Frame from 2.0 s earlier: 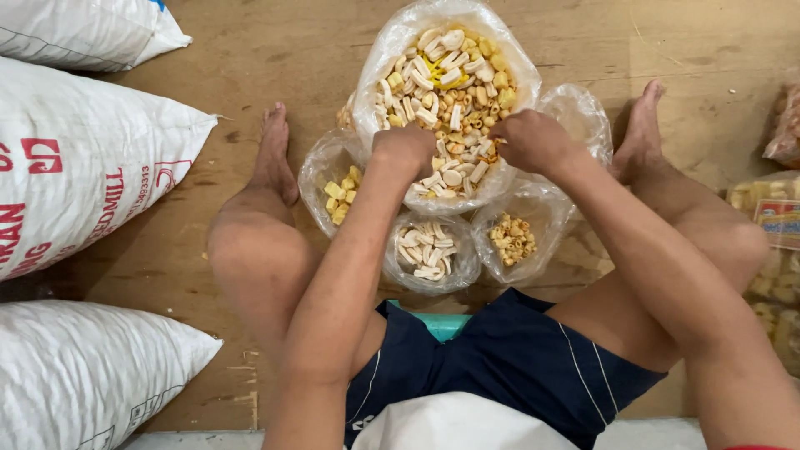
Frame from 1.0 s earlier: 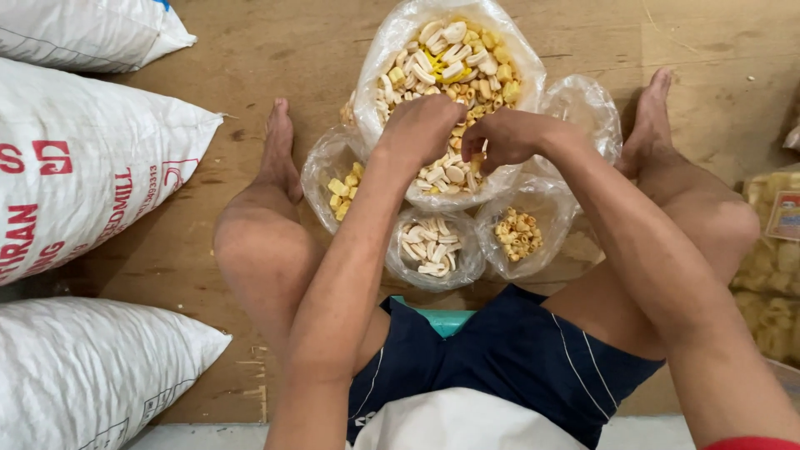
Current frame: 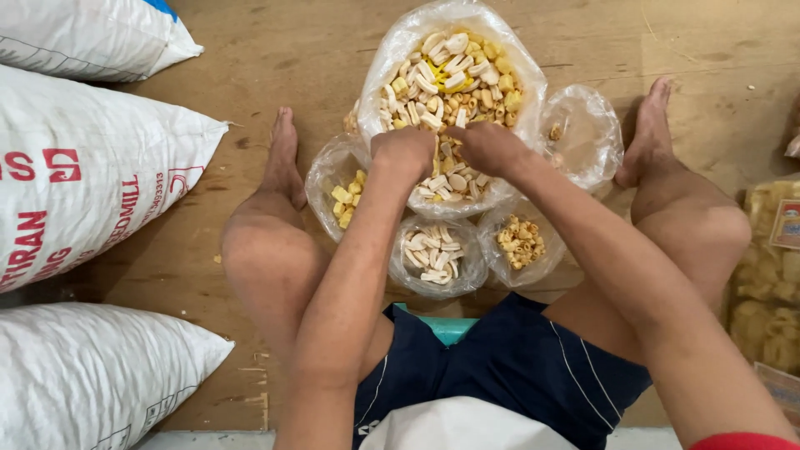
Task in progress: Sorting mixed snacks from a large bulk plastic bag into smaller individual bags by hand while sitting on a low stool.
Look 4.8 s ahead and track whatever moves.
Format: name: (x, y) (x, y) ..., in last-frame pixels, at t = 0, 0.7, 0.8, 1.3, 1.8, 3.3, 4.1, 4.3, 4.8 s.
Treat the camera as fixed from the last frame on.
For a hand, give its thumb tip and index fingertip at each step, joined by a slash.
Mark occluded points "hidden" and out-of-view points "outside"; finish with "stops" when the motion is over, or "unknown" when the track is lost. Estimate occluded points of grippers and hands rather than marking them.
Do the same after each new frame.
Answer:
left hand: (419, 176)/(416, 164) (417, 177)/(416, 165) (415, 176)/(413, 165) (415, 177)/(414, 165) (411, 186)/(408, 170) (418, 181)/(418, 167) (395, 117)/(390, 110) (391, 105)/(388, 97) (435, 158)/(428, 132)
right hand: (460, 155)/(447, 143) (488, 189)/(482, 186) (502, 204)/(494, 201) (500, 174)/(493, 163) (494, 116)/(475, 66) (441, 171)/(442, 134) (467, 158)/(451, 130) (487, 120)/(456, 102) (491, 170)/(469, 153)

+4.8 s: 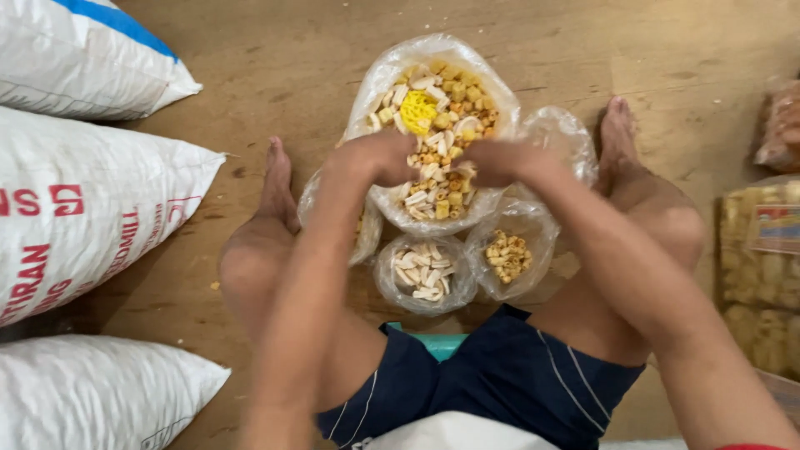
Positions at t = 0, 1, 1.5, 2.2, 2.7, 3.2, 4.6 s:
left hand: (420, 179)/(413, 156) (388, 187)/(374, 168) (390, 185)/(377, 166) (401, 187)/(388, 175) (403, 188)/(394, 177) stops
right hand: (475, 189)/(454, 174) (459, 179)/(453, 171) (482, 149)/(473, 142) (471, 152)/(464, 148) (448, 199)/(439, 201) (450, 185)/(438, 188) (485, 193)/(484, 181)

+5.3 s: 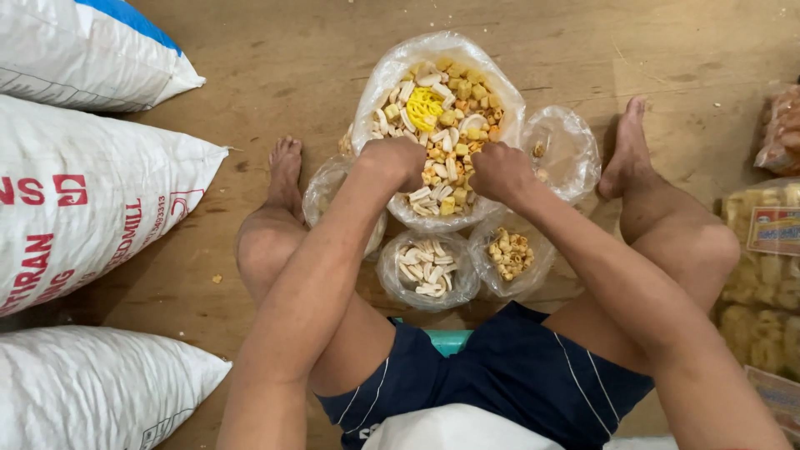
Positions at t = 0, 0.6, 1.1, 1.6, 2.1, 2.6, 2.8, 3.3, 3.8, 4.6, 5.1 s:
left hand: (415, 187)/(411, 174) (407, 186)/(405, 173) (405, 187)/(405, 175) (404, 189)/(405, 175) (402, 190)/(405, 175) (401, 188)/(405, 178) (401, 187)/(404, 177) (408, 189)/(408, 176) (404, 188)/(406, 177) (396, 193)/(394, 183) (401, 191)/(400, 178)
right hand: (480, 182)/(484, 176) (454, 195)/(467, 190) (448, 202)/(456, 192) (447, 199)/(456, 190) (448, 195)/(452, 190) (467, 186)/(463, 183) (476, 198)/(469, 195) (472, 202)/(468, 194) (469, 204)/(464, 196) (494, 222)/(487, 214) (435, 199)/(420, 182)

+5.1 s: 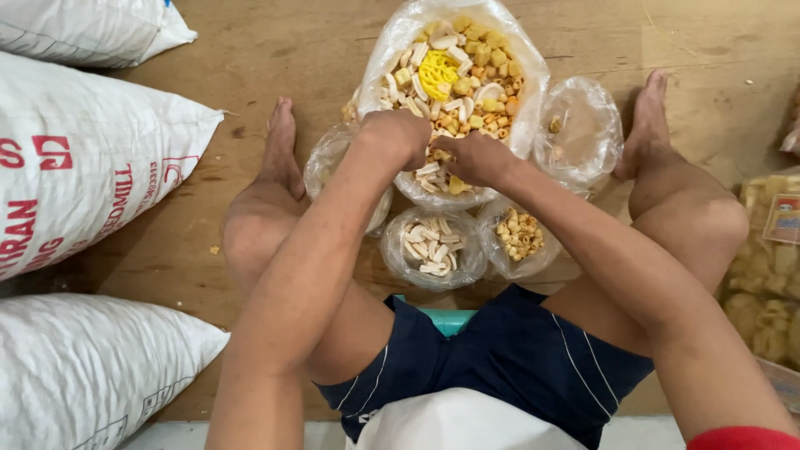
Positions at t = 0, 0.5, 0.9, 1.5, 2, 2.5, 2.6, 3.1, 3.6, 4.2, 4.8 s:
left hand: (411, 162)/(410, 148) (406, 163)/(405, 151) (406, 163)/(405, 152) (409, 161)/(407, 148) (413, 160)/(412, 146) (440, 151)/(452, 113) (434, 143)/(449, 109) (380, 178)/(378, 157) (413, 160)/(436, 140) (398, 162)/(401, 146) (406, 172)/(414, 140)
right hand: (447, 172)/(431, 153) (448, 169)/(440, 156) (464, 176)/(469, 168) (498, 176)/(495, 169) (488, 165)/(480, 151) (456, 133)/(451, 116) (455, 129)/(451, 112) (467, 181)/(470, 162) (459, 162)/(458, 126) (469, 189)/(443, 178) (475, 185)/(443, 176)

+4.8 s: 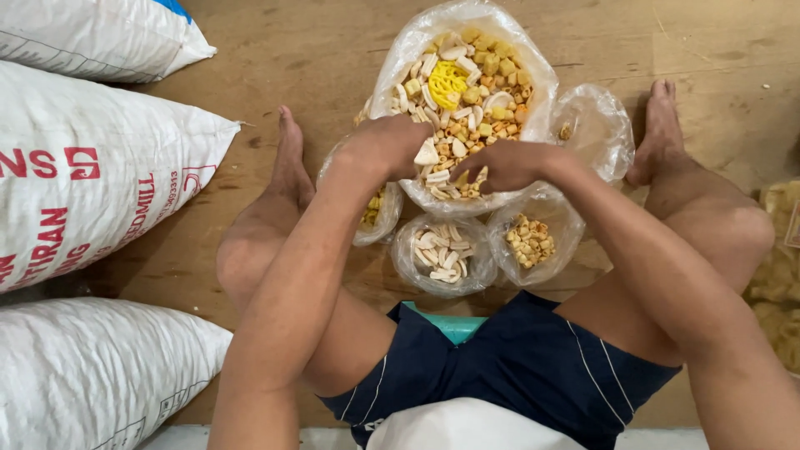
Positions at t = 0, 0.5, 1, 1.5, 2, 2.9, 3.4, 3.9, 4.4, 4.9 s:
left hand: (415, 180)/(423, 148) (409, 184)/(401, 174) (416, 183)/(411, 161) (443, 156)/(431, 153) (402, 183)/(392, 174) (416, 181)/(408, 169) (457, 156)/(447, 132) (392, 176)/(380, 160) (425, 180)/(414, 165) (428, 176)/(418, 162)
right hand: (483, 192)/(451, 182) (475, 180)/(455, 173) (484, 195)/(465, 189) (473, 153)/(443, 130) (517, 138)/(491, 130) (483, 140)/(488, 134) (464, 150)/(467, 131) (472, 153)/(470, 146) (473, 152)/(467, 153) (466, 159)/(462, 162)

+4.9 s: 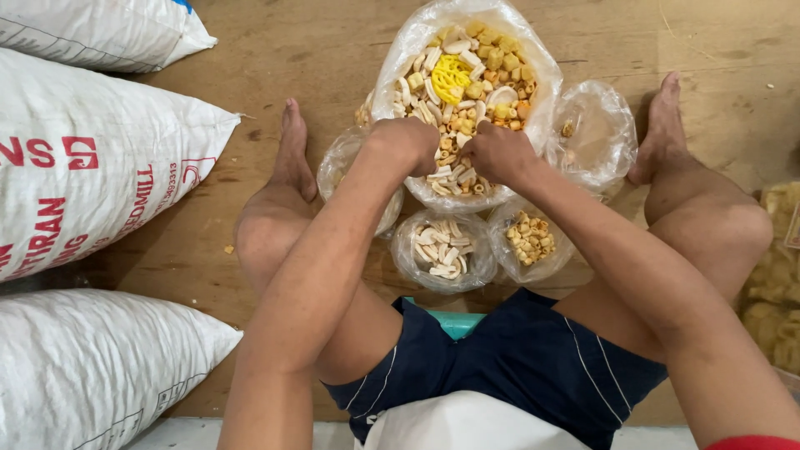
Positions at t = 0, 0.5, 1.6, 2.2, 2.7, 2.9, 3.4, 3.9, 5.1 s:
right hand: (469, 155)/(465, 158) (472, 166)/(465, 160) (492, 189)/(480, 195) (483, 186)/(487, 189) (486, 185)/(486, 185) (513, 202)/(512, 198) (477, 167)/(467, 154) (464, 157)/(465, 147) (460, 150)/(461, 160)

